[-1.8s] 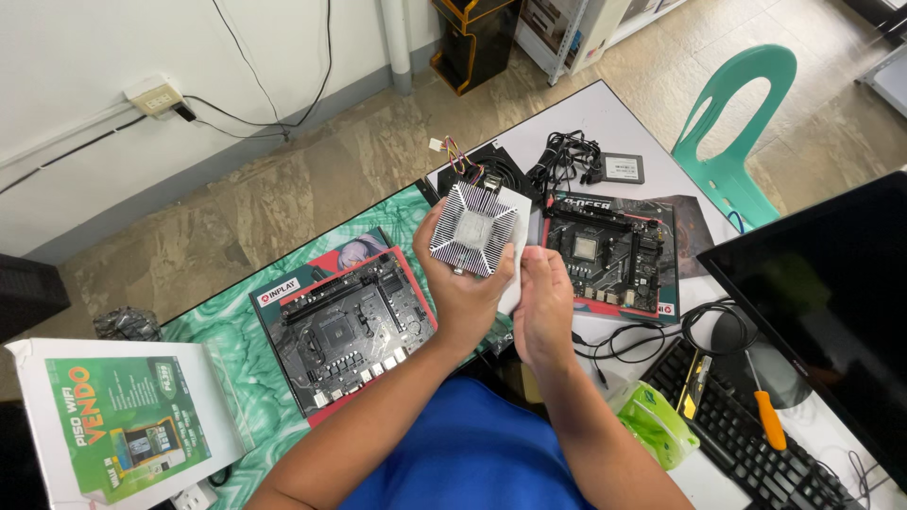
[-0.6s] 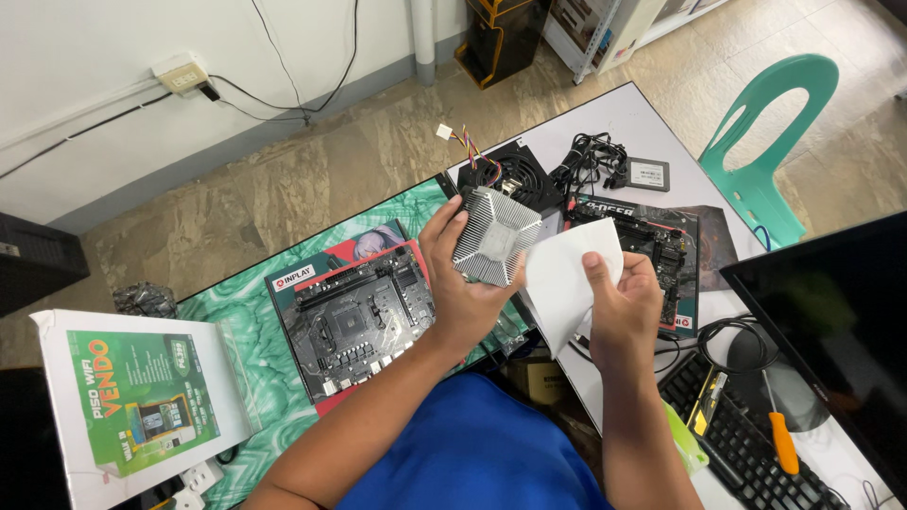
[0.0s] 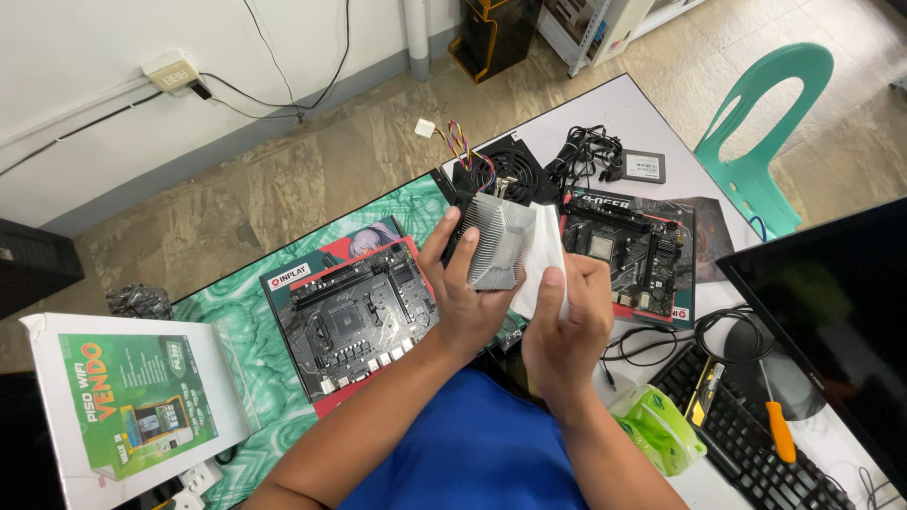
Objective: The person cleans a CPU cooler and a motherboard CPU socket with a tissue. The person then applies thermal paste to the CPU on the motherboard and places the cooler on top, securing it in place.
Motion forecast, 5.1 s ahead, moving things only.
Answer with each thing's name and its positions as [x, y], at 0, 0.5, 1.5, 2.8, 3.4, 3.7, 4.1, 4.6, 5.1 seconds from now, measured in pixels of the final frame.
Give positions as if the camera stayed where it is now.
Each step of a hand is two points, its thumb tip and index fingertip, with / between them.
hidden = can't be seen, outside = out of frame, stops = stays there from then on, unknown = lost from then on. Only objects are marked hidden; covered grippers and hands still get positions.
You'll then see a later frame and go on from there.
CPU cooler with silver heatsink: [495, 242] [492, 239] [483, 247] [507, 246] [519, 260] [526, 273] [513, 260] [515, 272] [511, 268]
white tissue: [541, 261] [528, 249] [551, 249] [567, 250] [559, 239] [568, 234] [552, 245] [601, 245] [563, 249]
left hand: [521, 260]/[471, 234] [523, 255]/[485, 236] [515, 267]/[468, 244] [532, 273]/[481, 222] [547, 296]/[515, 219] [541, 314]/[529, 224] [522, 301]/[519, 217] [487, 298]/[513, 218] [479, 235]/[533, 224]
right hand: [553, 267]/[544, 254] [522, 271]/[502, 284] [569, 256]/[572, 234] [569, 261]/[567, 256] [549, 278]/[540, 250] [561, 271]/[549, 247] [566, 281]/[556, 275] [602, 266]/[594, 268] [557, 282]/[550, 258]

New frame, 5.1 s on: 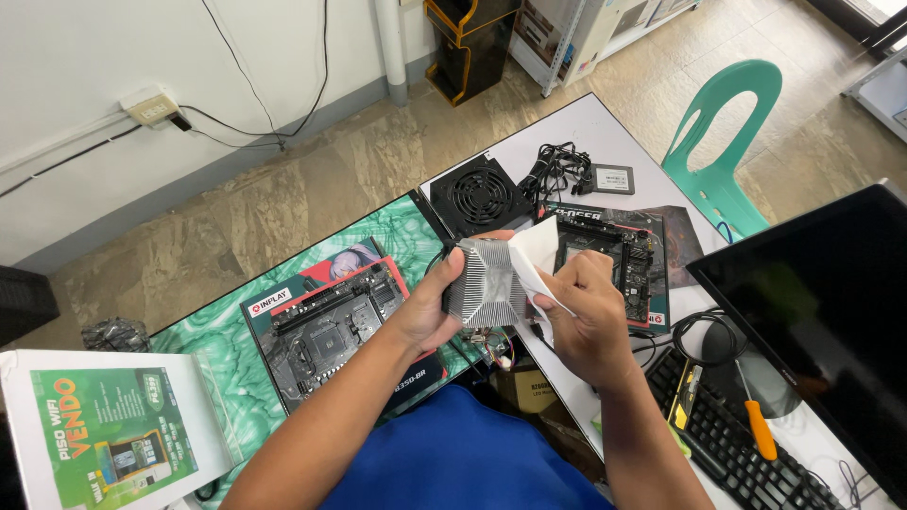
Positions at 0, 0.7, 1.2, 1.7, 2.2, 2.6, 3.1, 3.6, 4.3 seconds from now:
CPU cooler with silver heatsink: [488, 282] [476, 280] [473, 279] [474, 279] [477, 274] [469, 263] [472, 272] [475, 278] [479, 292]
white tissue: [536, 261] [534, 274] [507, 263] [517, 254] [525, 257] [500, 266] [605, 278] [579, 295] [568, 280]
left hand: [454, 251]/[507, 238] [448, 245]/[498, 241] [458, 239]/[503, 240] [455, 239]/[505, 238] [446, 238]/[506, 229] [449, 230]/[500, 219] [427, 233]/[503, 228] [431, 245]/[509, 227] [439, 259]/[515, 249]
right hand: [532, 293]/[524, 270] [543, 285]/[528, 271] [505, 315]/[483, 285] [499, 303]/[489, 267] [524, 299]/[513, 266] [506, 323]/[481, 283] [633, 286]/[619, 257] [591, 287]/[579, 294] [576, 286]/[569, 272]

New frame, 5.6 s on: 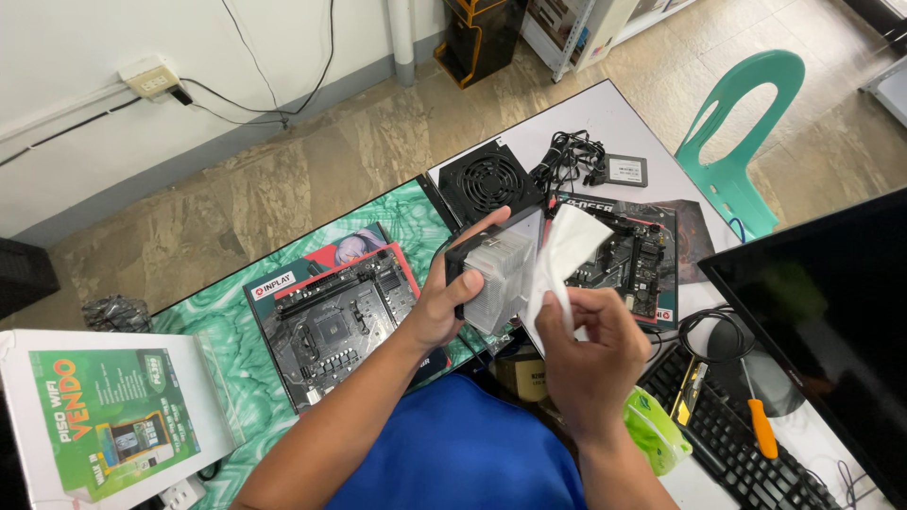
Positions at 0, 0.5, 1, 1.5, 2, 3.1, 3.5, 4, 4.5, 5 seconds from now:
CPU cooler with silver heatsink: [493, 273] [492, 272] [475, 261] [460, 253] [471, 227] [452, 216] [463, 219] [460, 219] [449, 220] [455, 223]
white tissue: [561, 265] [547, 233] [528, 232] [495, 234] [523, 186] [496, 189] [500, 178] [525, 178] [493, 189] [501, 182]
left hand: [477, 278]/[506, 214] [485, 272]/[501, 211] [464, 251]/[480, 203] [459, 233]/[471, 194] [458, 209]/[474, 175] [434, 184]/[475, 168] [433, 186]/[482, 175] [420, 182]/[478, 166] [430, 190]/[475, 170] [426, 193]/[476, 178]
right hand: [550, 295]/[558, 293] [527, 291]/[520, 279] [535, 277]/[522, 267] [496, 295]/[491, 285] [495, 244]/[495, 211] [486, 265]/[468, 227] [503, 251]/[493, 209] [537, 238]/[534, 203] [476, 265]/[467, 223] [484, 254]/[478, 217]

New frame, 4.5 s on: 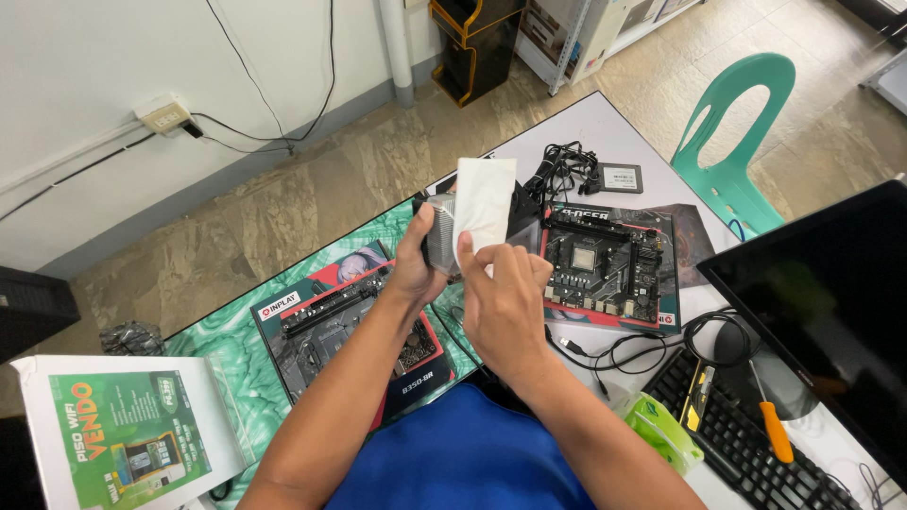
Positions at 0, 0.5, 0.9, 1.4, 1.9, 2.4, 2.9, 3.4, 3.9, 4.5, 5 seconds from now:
CPU cooler with silver heatsink: [445, 234] [452, 237] [457, 237] [446, 238] [450, 241] [458, 237] [464, 238] [459, 241] [469, 248] [484, 272] [472, 278]
white tissue: [483, 203] [491, 195] [496, 211] [480, 216] [492, 203] [507, 201] [518, 218] [504, 217] [554, 230] [626, 307] [637, 312]
left hand: [425, 206]/[468, 185] [422, 208]/[470, 192] [419, 208]/[470, 196] [415, 207]/[464, 206] [421, 212]/[470, 198] [415, 208]/[468, 194] [421, 204]/[476, 194] [413, 201]/[453, 212] [420, 208]/[475, 209] [451, 244]/[479, 256] [442, 254]/[464, 263]
right hand: [471, 276]/[460, 236] [479, 266]/[471, 230] [508, 250]/[499, 221] [473, 288]/[463, 251] [466, 274]/[463, 235] [487, 265]/[481, 233] [486, 269]/[481, 233] [462, 273]/[462, 235] [575, 259]/[559, 255] [666, 323]/[651, 302] [674, 320]/[659, 302]

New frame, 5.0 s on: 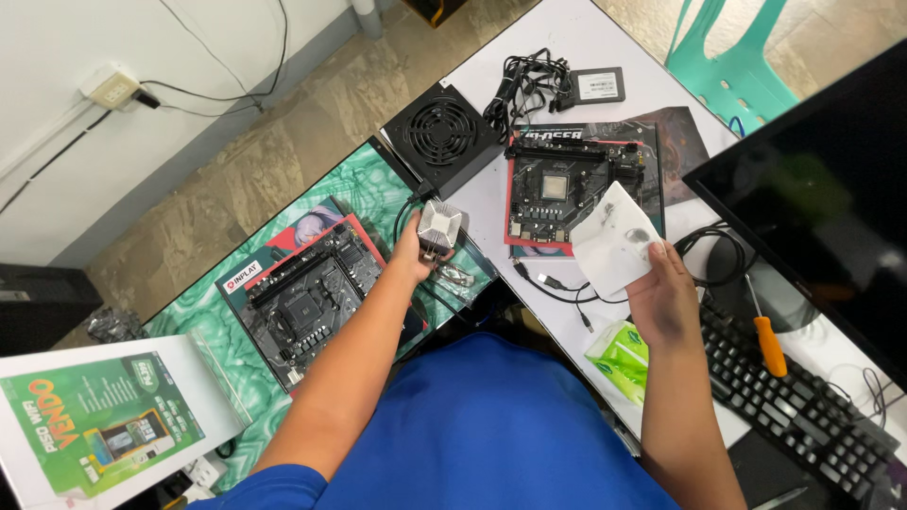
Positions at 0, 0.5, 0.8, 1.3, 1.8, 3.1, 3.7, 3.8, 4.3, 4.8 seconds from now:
white tissue: [616, 241] [611, 223] [583, 231] [575, 226] [558, 231] [593, 196] [617, 197] [605, 186] [576, 184] [581, 172]
left hand: [417, 203]/[443, 209] [402, 221]/[425, 216] [428, 223]/[404, 212] [540, 225]/[542, 178] [522, 218]/[533, 215] [570, 192]/[567, 178] [577, 194]/[588, 168] [555, 189]/[561, 161] [536, 245]/[520, 216] [528, 239]/[523, 225]
right hand: [655, 246]/[639, 228] [638, 217]/[617, 206] [615, 211]/[585, 206] [615, 201]/[593, 197] [616, 226]/[597, 223] [592, 173]/[582, 180] [601, 183]/[594, 181] [591, 183]/[595, 172] [578, 190]/[570, 177] [577, 175]/[570, 164]

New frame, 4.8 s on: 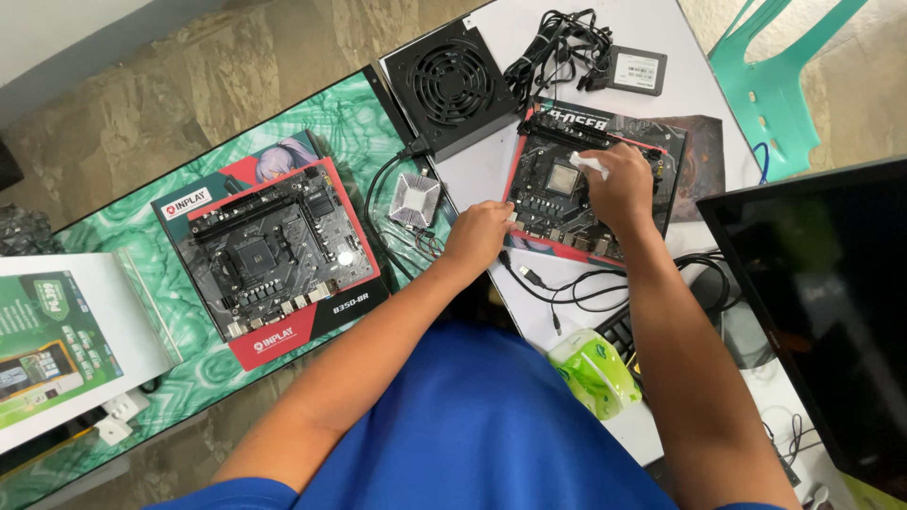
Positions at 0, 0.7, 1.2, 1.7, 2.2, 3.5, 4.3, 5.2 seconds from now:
white tissue: [588, 164] [564, 169] [562, 176] [568, 178] [571, 175] [572, 193] [553, 198] [559, 198]
left hand: [514, 224]/[512, 207] [514, 222]/[536, 158] [515, 220]/[536, 159] [516, 221]/[536, 159] [516, 220]/[537, 157] [557, 195]/[570, 159] [538, 181]/[533, 168] [551, 172]/[555, 151]
right hand: [583, 167]/[578, 153] [568, 173]/[553, 159] [579, 181]/[552, 178] [591, 172]/[564, 176] [588, 178]/[564, 175] [581, 171]/[571, 165] [582, 185]/[593, 176] [584, 187]/[588, 176]

